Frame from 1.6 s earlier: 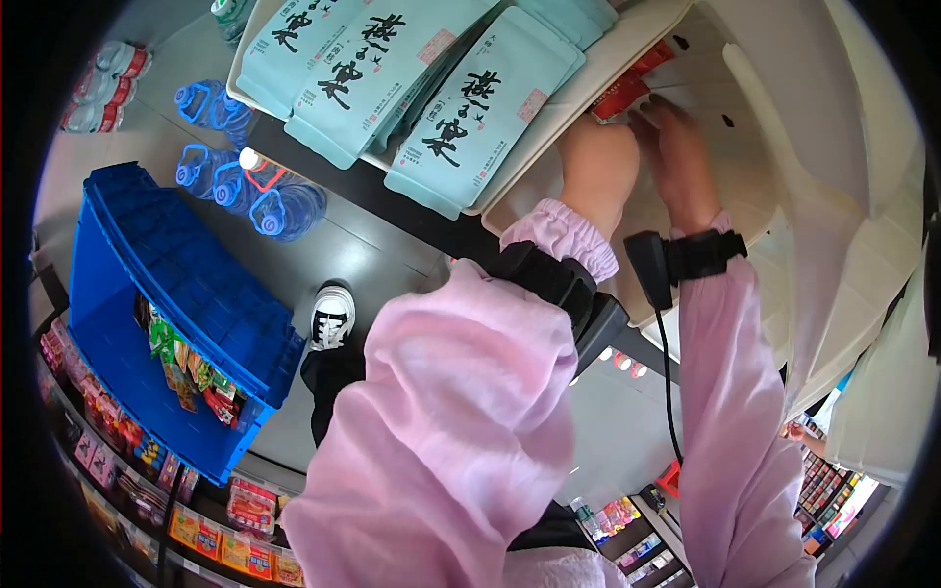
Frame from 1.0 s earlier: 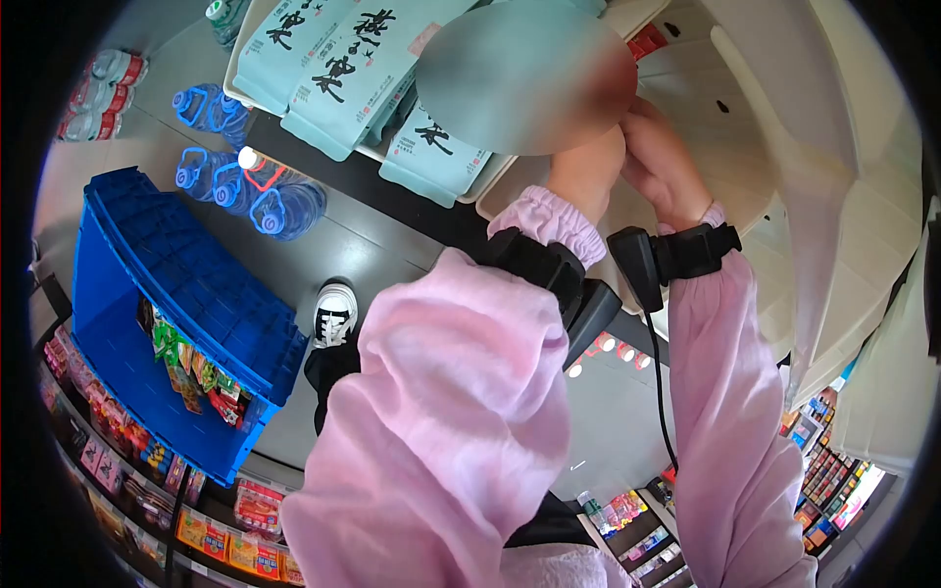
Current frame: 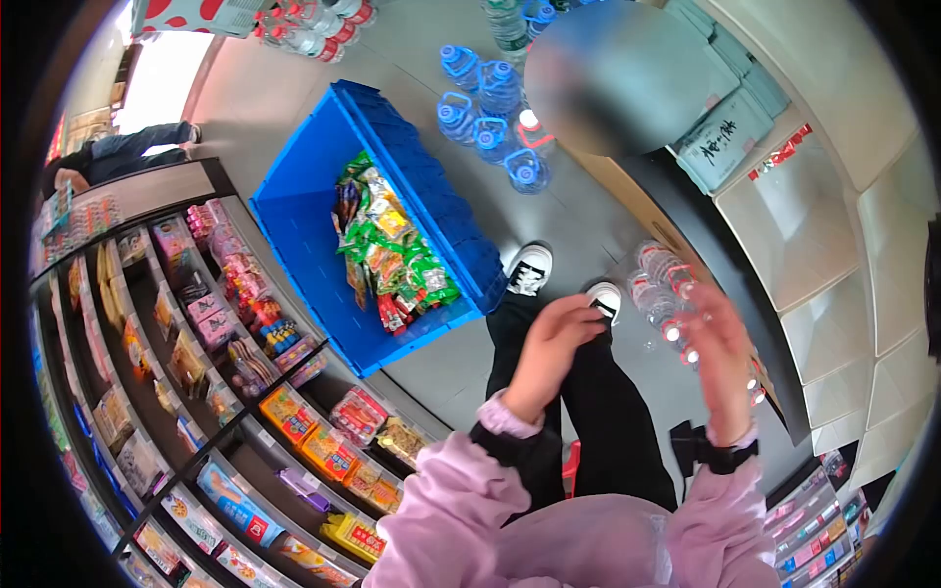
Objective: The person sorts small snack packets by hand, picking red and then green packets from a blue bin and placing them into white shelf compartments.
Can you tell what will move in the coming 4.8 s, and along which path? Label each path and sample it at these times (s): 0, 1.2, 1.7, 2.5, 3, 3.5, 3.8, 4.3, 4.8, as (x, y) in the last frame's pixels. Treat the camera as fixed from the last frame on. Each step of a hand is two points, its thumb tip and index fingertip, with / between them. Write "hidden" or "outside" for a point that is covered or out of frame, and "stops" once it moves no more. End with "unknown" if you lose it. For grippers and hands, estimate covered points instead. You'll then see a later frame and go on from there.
small stack of red snack packets: (391, 313) (387, 311) (393, 312) (352, 309) (508, 286) (794, 267) (790, 183) (774, 152) (786, 151)
left hand: (582, 326)/(589, 297) (383, 318)/(387, 308) (394, 321)/(393, 318) (342, 321)/(344, 301) (488, 310)/(488, 264) (792, 287)/(789, 242) (770, 219)/(765, 191) (758, 191)/(756, 173) (769, 212)/(769, 182)
right hand: (696, 322)/(697, 289) (391, 316)/(391, 307) (395, 319)/(399, 315) (348, 306)/(354, 294) (523, 305)/(522, 279) (792, 307)/(794, 271) (783, 212)/(779, 197) (763, 176)/(768, 168) (764, 200)/(761, 175)

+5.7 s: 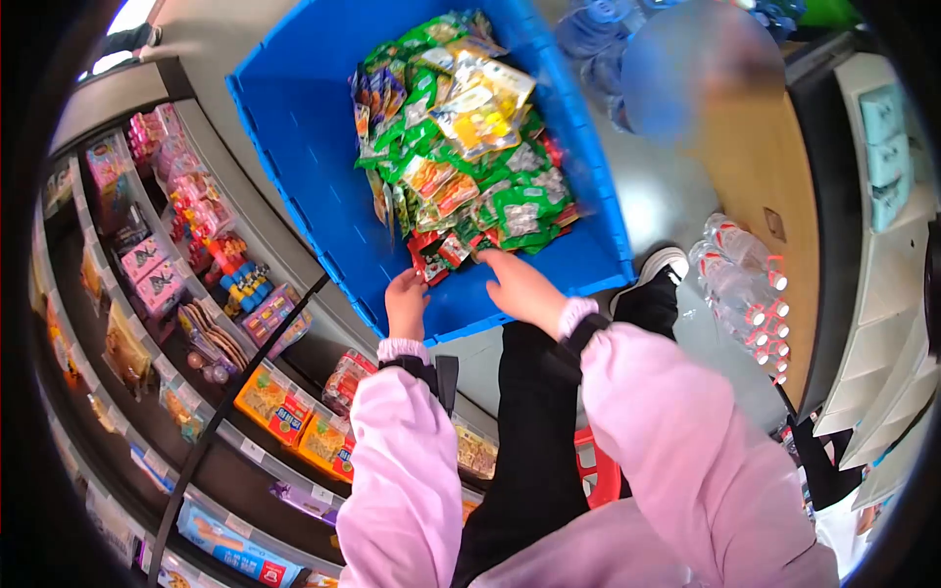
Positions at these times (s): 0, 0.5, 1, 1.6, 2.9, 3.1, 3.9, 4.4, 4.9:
thick stack of red snack packets: (432, 257) (440, 253) (438, 271) (431, 272) (435, 283) (427, 284) (433, 296) (471, 237) (560, 263)
left hand: (419, 281)/(412, 269) (453, 249)/(445, 246) (426, 274)/(428, 273) (429, 281)/(428, 281) (433, 296)/(420, 292) (427, 299)/(412, 294) (424, 312)/(413, 300) (463, 258)/(454, 232) (568, 280)/(557, 241)
right hand: (491, 280)/(481, 251) (460, 248)/(461, 242) (422, 240)/(428, 251) (423, 241)/(424, 243) (447, 257)/(439, 244) (417, 257)/(410, 242) (415, 248)/(417, 246) (523, 263)/(515, 252) (578, 228)/(569, 202)

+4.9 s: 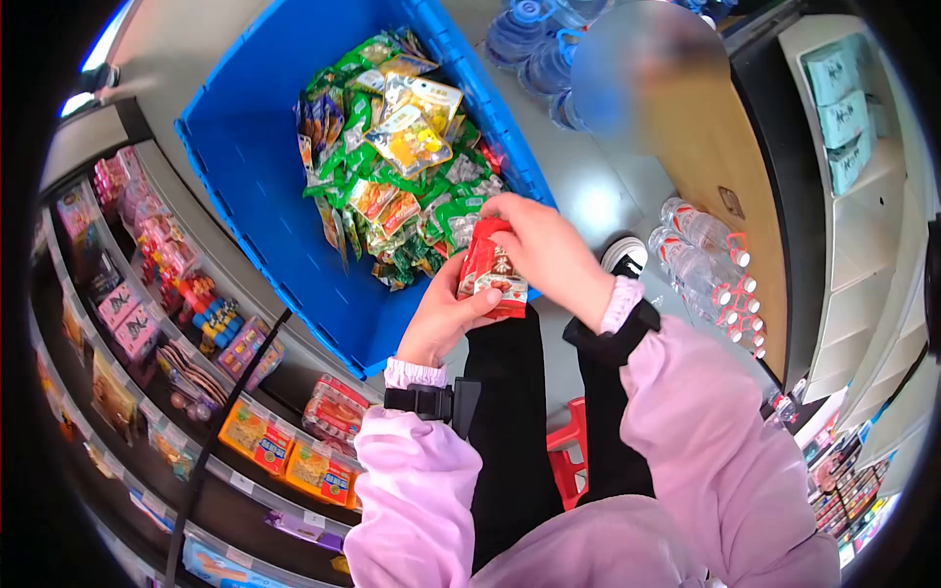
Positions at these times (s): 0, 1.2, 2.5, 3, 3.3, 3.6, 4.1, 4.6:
thick stack of red snack packets: (494, 272) (887, 264) (855, 192) (856, 185) stops
left hand: (497, 289)/(490, 250) (881, 284)/(870, 230) (845, 218)/(844, 189) (848, 213)/(845, 182) (842, 212)/(838, 189) (841, 212)/(837, 193) (847, 220)/(843, 208) (839, 214)/(834, 202)
right hand: (503, 236)/(492, 212) (878, 287)/(868, 265) (834, 210)/(830, 206) (833, 198)/(831, 188) (837, 204)/(839, 182) (835, 202)/(835, 179) (837, 205)/(838, 186) (840, 196)/(835, 176)

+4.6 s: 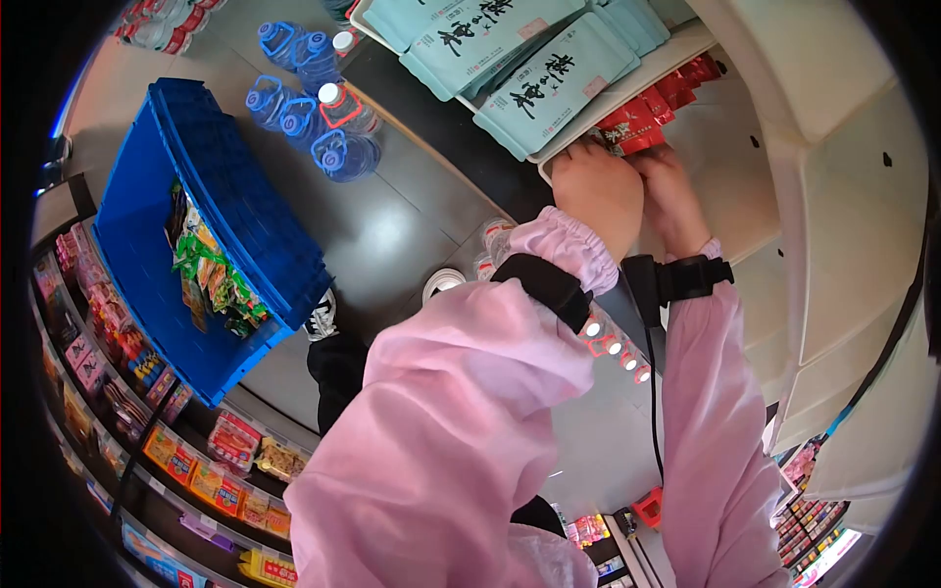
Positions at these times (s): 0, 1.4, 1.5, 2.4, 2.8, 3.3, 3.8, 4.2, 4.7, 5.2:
bunch of red snack packets: hidden hidden hidden hidden hidden hidden (258, 317) (249, 318) (215, 321) (223, 306)
green snack packet: hidden hidden hidden (256, 288) (256, 288) (248, 282) (236, 292) (255, 287) (248, 288) (243, 295)
left hand: (610, 184)/(601, 167) (609, 186)/(605, 157) (608, 195)/(610, 159) (235, 377)/(229, 353) (197, 362)/(195, 347) (256, 315)/(260, 311) (253, 302)/(256, 309) (245, 322)/(247, 322) (212, 328)/(214, 323) (218, 311)/(223, 305)
right hand: (627, 155)/(621, 129) (633, 147)/(632, 127) (638, 158)/(648, 132) (263, 385)/(255, 349) (210, 356)/(207, 342) (240, 313)/(242, 312) (233, 290)/(227, 283) (257, 272)/(262, 239) (252, 283)/(266, 248) (252, 293)/(254, 274)

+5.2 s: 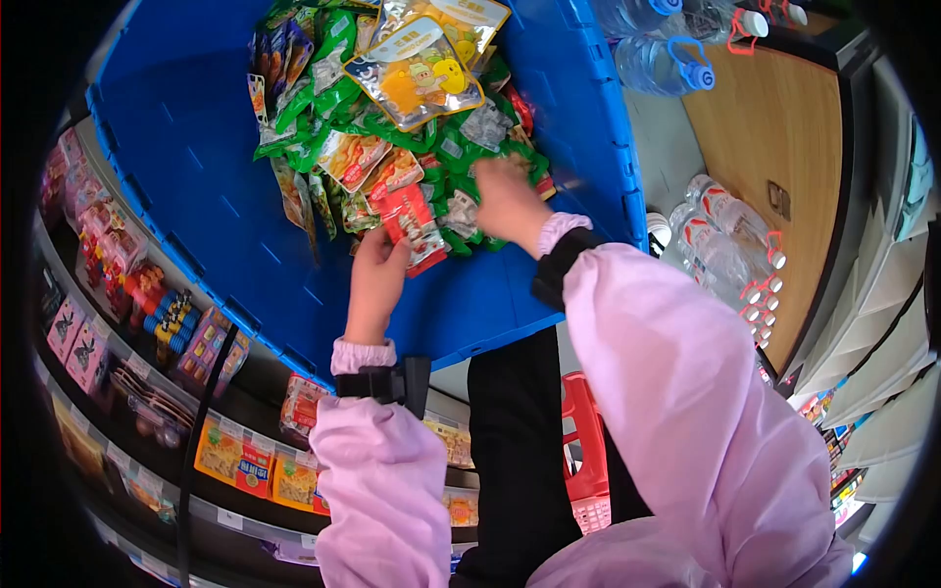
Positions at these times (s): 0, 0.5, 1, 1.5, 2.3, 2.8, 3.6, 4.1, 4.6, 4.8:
bunch of red snack packets: (412, 228) (399, 219) (369, 227) (439, 187) (435, 199) (457, 197) (444, 182) (383, 202) (356, 294) (349, 300)
green snack packet: (465, 212) (455, 219) (431, 231) hidden hidden hidden hidden hidden hidden hidden
left hand: (404, 239)/(405, 226) (391, 228)/(392, 218) (360, 234)/(362, 228) (432, 199)/(426, 189) (431, 215)/(426, 208) (451, 208)/(443, 203) (443, 198)/(438, 186) (393, 209)/(401, 201) (365, 299)/(358, 297) (358, 309)/(354, 307)
right hand: (480, 209)/(480, 176) (472, 182)/(463, 159) (446, 226)/(423, 208) (500, 167)/(501, 124) (483, 88)/(482, 83) (502, 106)/(504, 103) (508, 123)/(513, 113) (396, 219)/(407, 198) (351, 257)/(331, 260) (365, 237)/(356, 236)

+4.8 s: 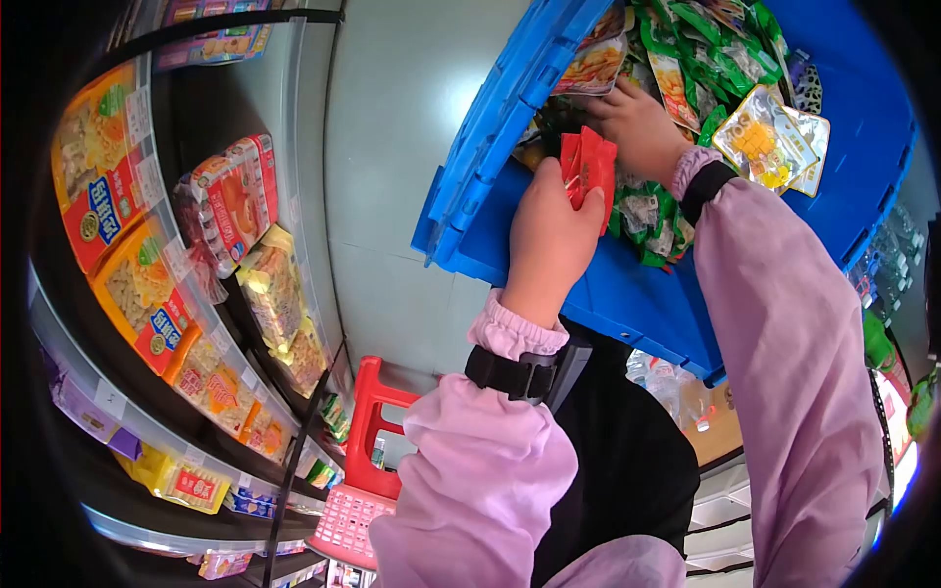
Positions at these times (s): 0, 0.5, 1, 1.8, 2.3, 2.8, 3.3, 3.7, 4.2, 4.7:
bunch of red snack packets: (590, 169) (606, 183) (594, 177) (807, 348) (830, 453) (781, 521) (768, 511) (767, 494) stops
left hand: (595, 190)/(573, 178) (605, 212)/(581, 197) (605, 194)/(580, 182) (814, 323)/(798, 306) (824, 466)/(834, 427) (789, 520)/(792, 507) (773, 508)/(778, 499) (776, 486)/(778, 478) (787, 474)/(792, 469) (778, 474)/(781, 473)
right hand: (607, 138)/(589, 122) (666, 93)/(642, 66) (664, 117)/(665, 101) (834, 349)/(837, 320) (831, 465)/(827, 445) (776, 526)/(779, 517) (760, 520)/(763, 514) (763, 505)/(765, 499) (759, 499)/(760, 493) (761, 495)/(761, 489)

